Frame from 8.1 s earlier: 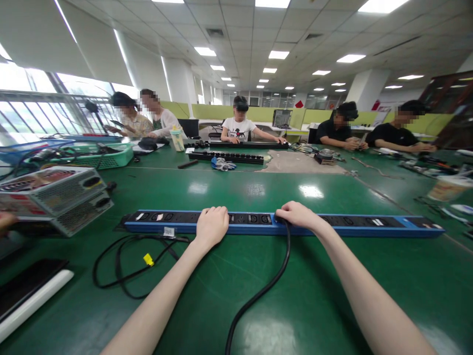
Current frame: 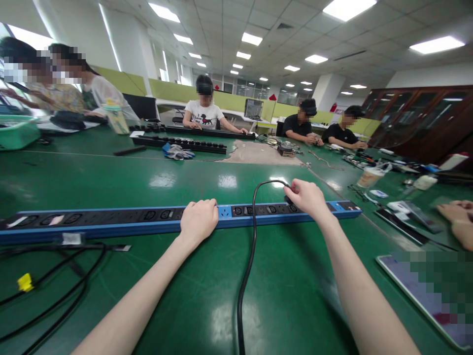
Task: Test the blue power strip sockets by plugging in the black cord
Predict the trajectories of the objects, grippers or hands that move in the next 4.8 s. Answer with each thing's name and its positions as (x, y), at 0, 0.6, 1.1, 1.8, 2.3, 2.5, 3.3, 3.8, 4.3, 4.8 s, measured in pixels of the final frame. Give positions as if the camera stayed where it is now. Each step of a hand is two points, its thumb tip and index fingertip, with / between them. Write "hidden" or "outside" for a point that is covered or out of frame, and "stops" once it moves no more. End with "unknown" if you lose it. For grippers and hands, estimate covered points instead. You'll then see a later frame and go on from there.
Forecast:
black power cord with plug: (254, 242) (258, 243) (258, 242) (260, 244) (259, 244) (259, 244) (259, 244) (259, 244) (259, 238) (271, 234)
right hand: (286, 188)/(292, 193) (282, 194)/(288, 194) (279, 200)/(290, 204) (279, 201)/(286, 207) (279, 199)/(286, 206) (278, 199)/(285, 206) (279, 201)/(286, 205) (279, 202)/(285, 206) (279, 198)/(286, 200) (309, 179)/(311, 186)

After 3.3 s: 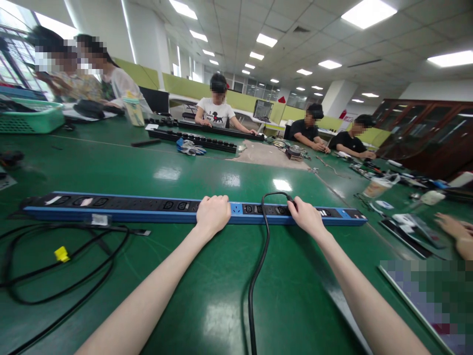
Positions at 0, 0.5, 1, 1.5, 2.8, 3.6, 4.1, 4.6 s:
black power cord with plug: (267, 242) (267, 242) (267, 236) (279, 233) (295, 248) (293, 258) stops
right hand: (289, 203)/(294, 207) (289, 203)/(294, 208) (289, 200)/(295, 203) (320, 184)/(321, 191) (339, 201)/(341, 197) (319, 210)/(318, 207) stops

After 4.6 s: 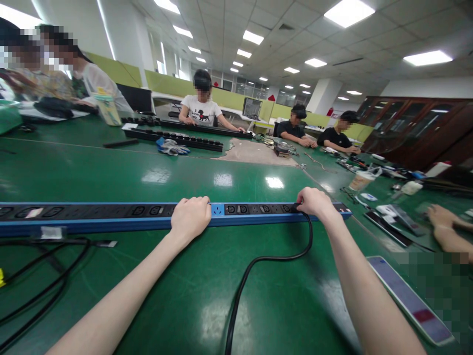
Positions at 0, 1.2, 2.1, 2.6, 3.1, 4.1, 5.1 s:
black power cord with plug: (277, 258) (278, 259) (306, 259) (314, 261) (317, 259) stops
right hand: (300, 207)/(299, 203) (299, 208)/(300, 204) (322, 193)/(330, 200) (329, 204)/(336, 207) (325, 203)/(332, 204) (321, 204)/(329, 205) (321, 204)/(329, 207)

